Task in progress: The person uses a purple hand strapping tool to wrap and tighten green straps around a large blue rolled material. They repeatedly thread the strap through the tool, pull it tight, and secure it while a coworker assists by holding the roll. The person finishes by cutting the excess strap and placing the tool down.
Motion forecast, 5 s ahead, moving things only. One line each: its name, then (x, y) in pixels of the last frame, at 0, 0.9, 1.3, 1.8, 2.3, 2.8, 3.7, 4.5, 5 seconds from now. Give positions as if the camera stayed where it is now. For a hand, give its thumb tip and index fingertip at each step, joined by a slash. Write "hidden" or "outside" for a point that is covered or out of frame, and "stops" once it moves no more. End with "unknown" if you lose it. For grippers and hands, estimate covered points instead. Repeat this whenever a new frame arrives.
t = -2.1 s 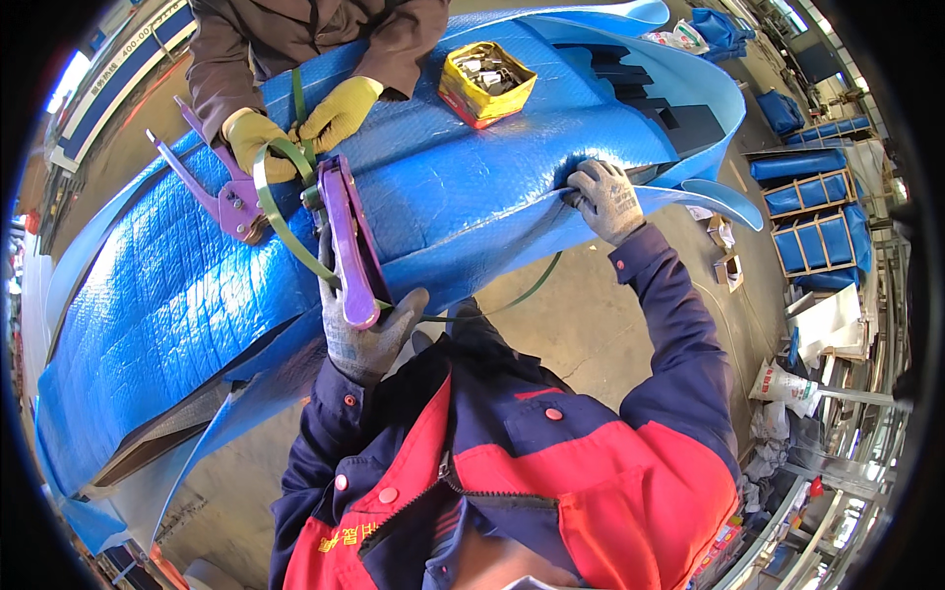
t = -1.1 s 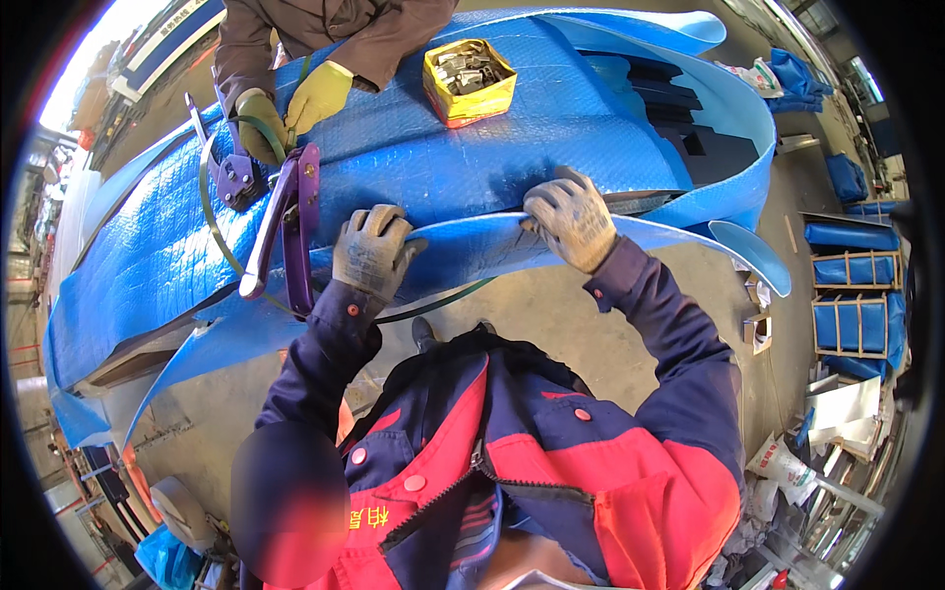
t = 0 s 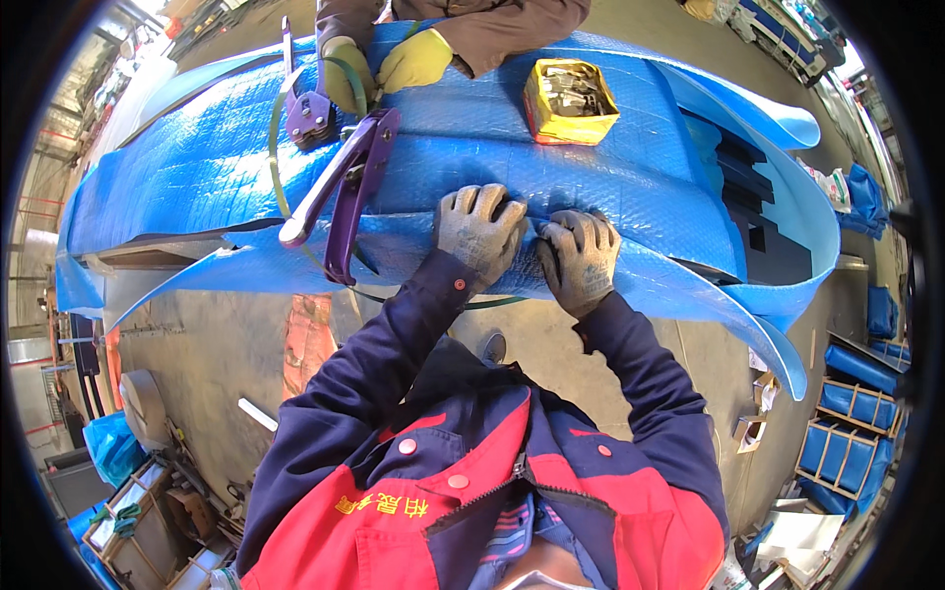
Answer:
purple strap tensioner: (354, 180) (354, 180) (354, 180) (354, 180) (354, 180) (351, 178) (370, 169) stops
green plastic strap: (276, 170) (276, 170) (292, 195) (318, 245) (308, 266) (294, 123) (336, 205) (303, 142) (303, 142)
blue foam wrapping sheet: (472, 192) (459, 194) (459, 196) (449, 204) (333, 172) stops
left hand: (519, 227)/(524, 207) (297, 241)/(269, 218) (326, 240)/(335, 235) (350, 294)/(341, 278) (383, 280)/(344, 236) (393, 226)/(376, 193) (421, 216)/(402, 176) (411, 201)/(421, 187) (400, 207)/(408, 192)
right hand: (540, 253)/(544, 226) (540, 241)/(552, 226) (542, 240)/(553, 225) (544, 238)/(555, 228) (504, 251)/(515, 224) (312, 235)/(290, 170) (314, 148)/(317, 127) (321, 213)/(318, 201) (312, 215)/(308, 204)

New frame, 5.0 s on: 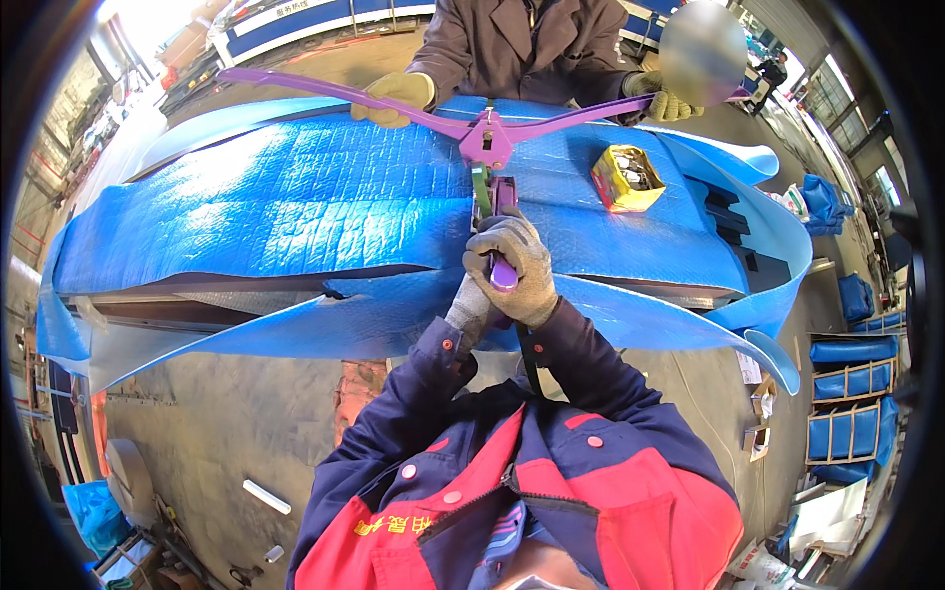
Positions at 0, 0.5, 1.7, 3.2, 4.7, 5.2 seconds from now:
left hand: (514, 263)/(514, 251) (506, 261)/(508, 249) (515, 269)/(505, 250) (503, 248)/(479, 205) (482, 249)/(474, 214) (481, 249)/(472, 214)
right hand: (467, 261)/(476, 248) (467, 263)/(479, 253) (472, 225)/(484, 217) (515, 258)/(505, 270) (518, 270)/(512, 282) (519, 270)/(514, 282)

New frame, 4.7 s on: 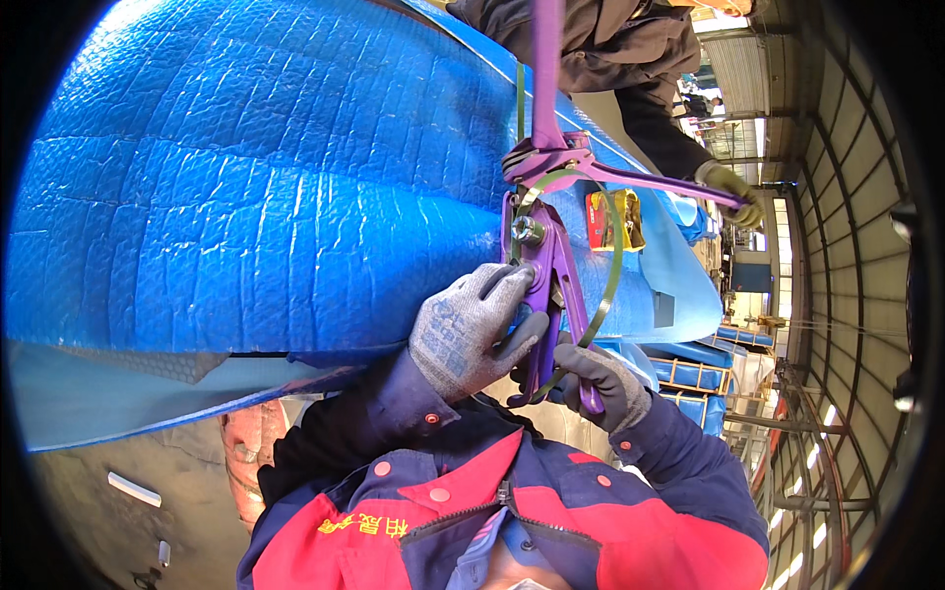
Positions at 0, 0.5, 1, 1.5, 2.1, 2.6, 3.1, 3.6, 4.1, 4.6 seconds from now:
purple strap tensioner: (548, 280) (548, 278) (545, 280) (552, 263) (640, 380) (613, 388) (668, 393) (643, 373) (647, 364) (636, 359)
green plastic strap: (613, 273) (613, 273) (613, 273) (609, 277) (674, 441) (638, 441) (678, 434) (584, 475) (601, 473) (623, 472)
left hand: (534, 322)/(536, 272) (534, 322)/(533, 271) (536, 323)/(536, 273) (517, 293)/(514, 255) (555, 375)/(575, 324) (587, 406)/(601, 384) (625, 391)/(642, 364) (616, 386)/(641, 366) (629, 381)/(638, 347) (601, 376)/(631, 352)
right hand: (560, 350)/(528, 343) (562, 350)/(532, 345) (533, 364)/(520, 353) (581, 340)/(574, 332) (620, 430)/(611, 401) (615, 434)/(625, 406) (683, 456)/(669, 417) (657, 423)/(666, 398) (650, 394)/(645, 393) (655, 399)/(655, 397)

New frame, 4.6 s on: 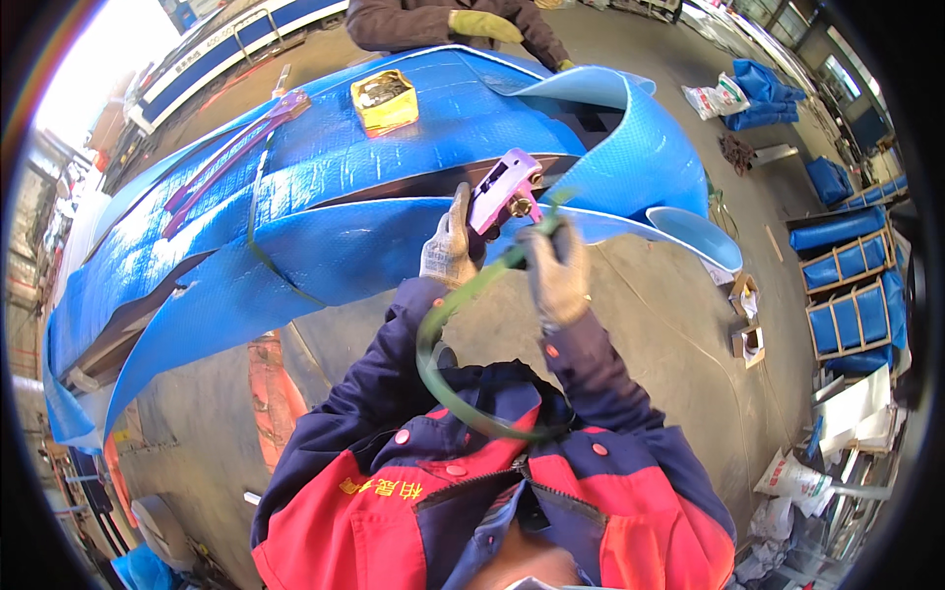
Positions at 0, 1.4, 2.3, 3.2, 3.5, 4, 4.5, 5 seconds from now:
purple strap tensioner: (505, 192) (309, 141) (350, 148) stops
green plastic strap: (431, 347) (649, 267) (756, 283) (703, 326) (721, 295) (715, 284) (710, 233) (702, 188)
blue foam wrapping sheet: (376, 192) (376, 192) (376, 192) (376, 192) (376, 192) (561, 237) (558, 255) (554, 187)
left hand: (474, 239)/(459, 185) (323, 146)/(327, 141) (730, 298)/(769, 264) (565, 326)/(563, 323) (546, 437)/(538, 443) (677, 286)/(671, 297) (689, 238)/(684, 242) (651, 157)/(670, 170)
right hand: (535, 221)/(543, 220) (613, 259)/(615, 258) (719, 286)/(706, 301) (752, 337)/(752, 331) (735, 295)/(731, 274) (708, 235)/(698, 215) (629, 238)/(622, 238) (715, 232)/(706, 232)

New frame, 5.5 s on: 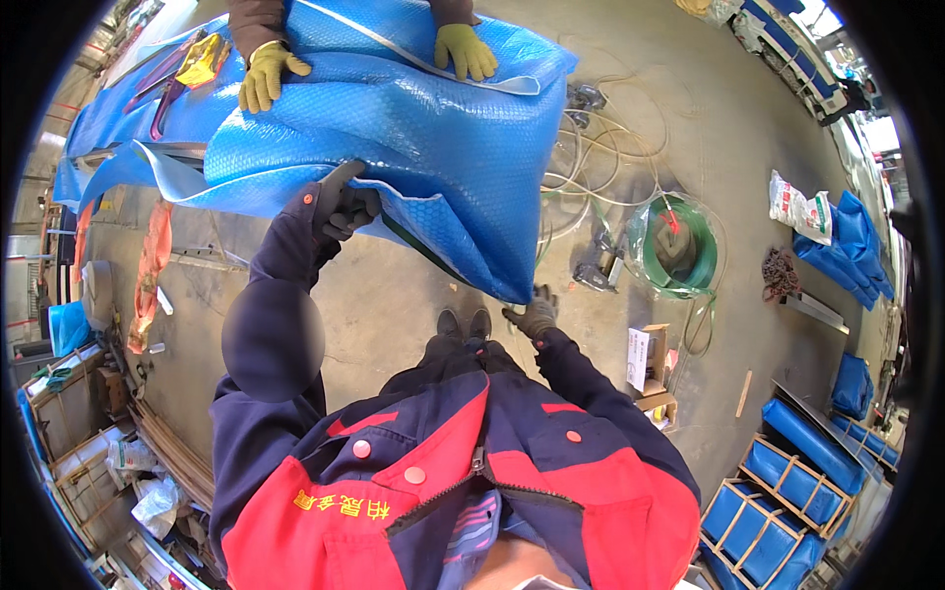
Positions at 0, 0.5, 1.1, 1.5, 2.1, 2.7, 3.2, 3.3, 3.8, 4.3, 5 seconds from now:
green plastic strap: (428, 254) (587, 404) (606, 295) (604, 115) (511, 38) (335, 102) (370, 115) (387, 133) (400, 150) (410, 150) (305, 150)
blue foam wrapping sheet: (376, 147) (271, 164) stops
left hand: (363, 165)/(369, 211) (247, 336)/(247, 343) unknown
right hand: (505, 310)/(527, 290) (671, 418)/(674, 422) (625, 215)/(618, 234) (584, 42)/(590, 54) (475, 23)/(482, 34) (328, 116)/(343, 89) (375, 183)/(397, 151) (364, 185)/(387, 143) (401, 215)/(417, 160) (454, 223)/(476, 186) (350, 165)/(395, 135)

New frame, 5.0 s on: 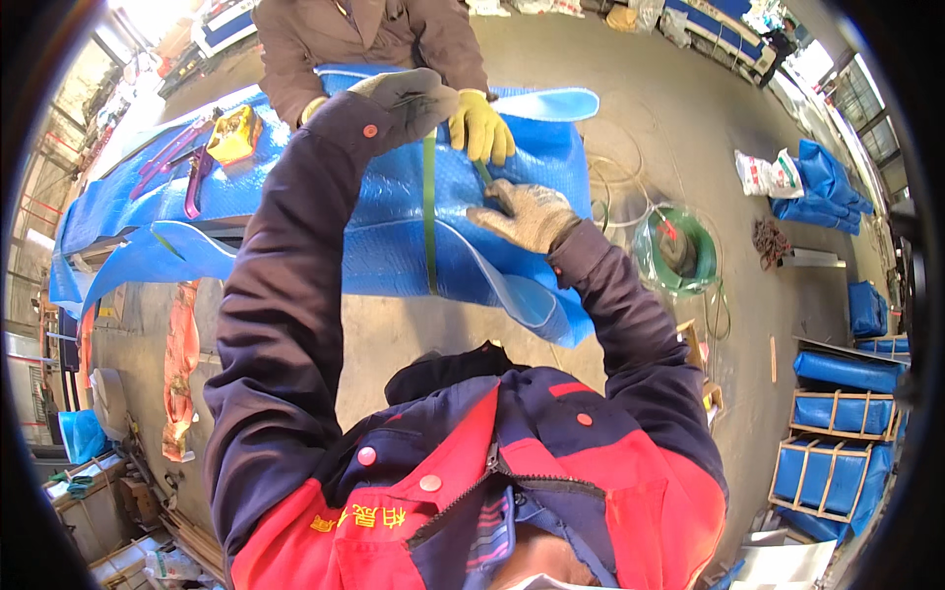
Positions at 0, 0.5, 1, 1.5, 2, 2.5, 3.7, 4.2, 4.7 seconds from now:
purple strap tensioner: (196, 177) (196, 177) (196, 177) (196, 177) (199, 168) (235, 190) (247, 177) (285, 191) (345, 65)
green plastic strap: (430, 206) (434, 184) (452, 133) (457, 121) (457, 131) (431, 162) (418, 123) (518, 195) (393, 148)
blue foam wrapping sheet: (399, 229) (399, 229) (330, 192) (313, 210) stops
left hand: (434, 70)/(451, 92) (435, 86)/(456, 93) (423, 158)/(412, 126) (357, 158)/(342, 116) (205, 184)/(205, 194) (258, 222)/(252, 230) (423, 193)/(423, 179) (434, 183)/(434, 176) (423, 176)/(415, 155)
right hand: (476, 219)/(494, 192) (483, 229)/(500, 196) (449, 144)/(450, 154) (461, 148)/(456, 149) (460, 151)/(458, 149) (435, 143)/(430, 131) (380, 51)/(382, 48) (265, 184)/(297, 205) (390, 151)/(386, 125)

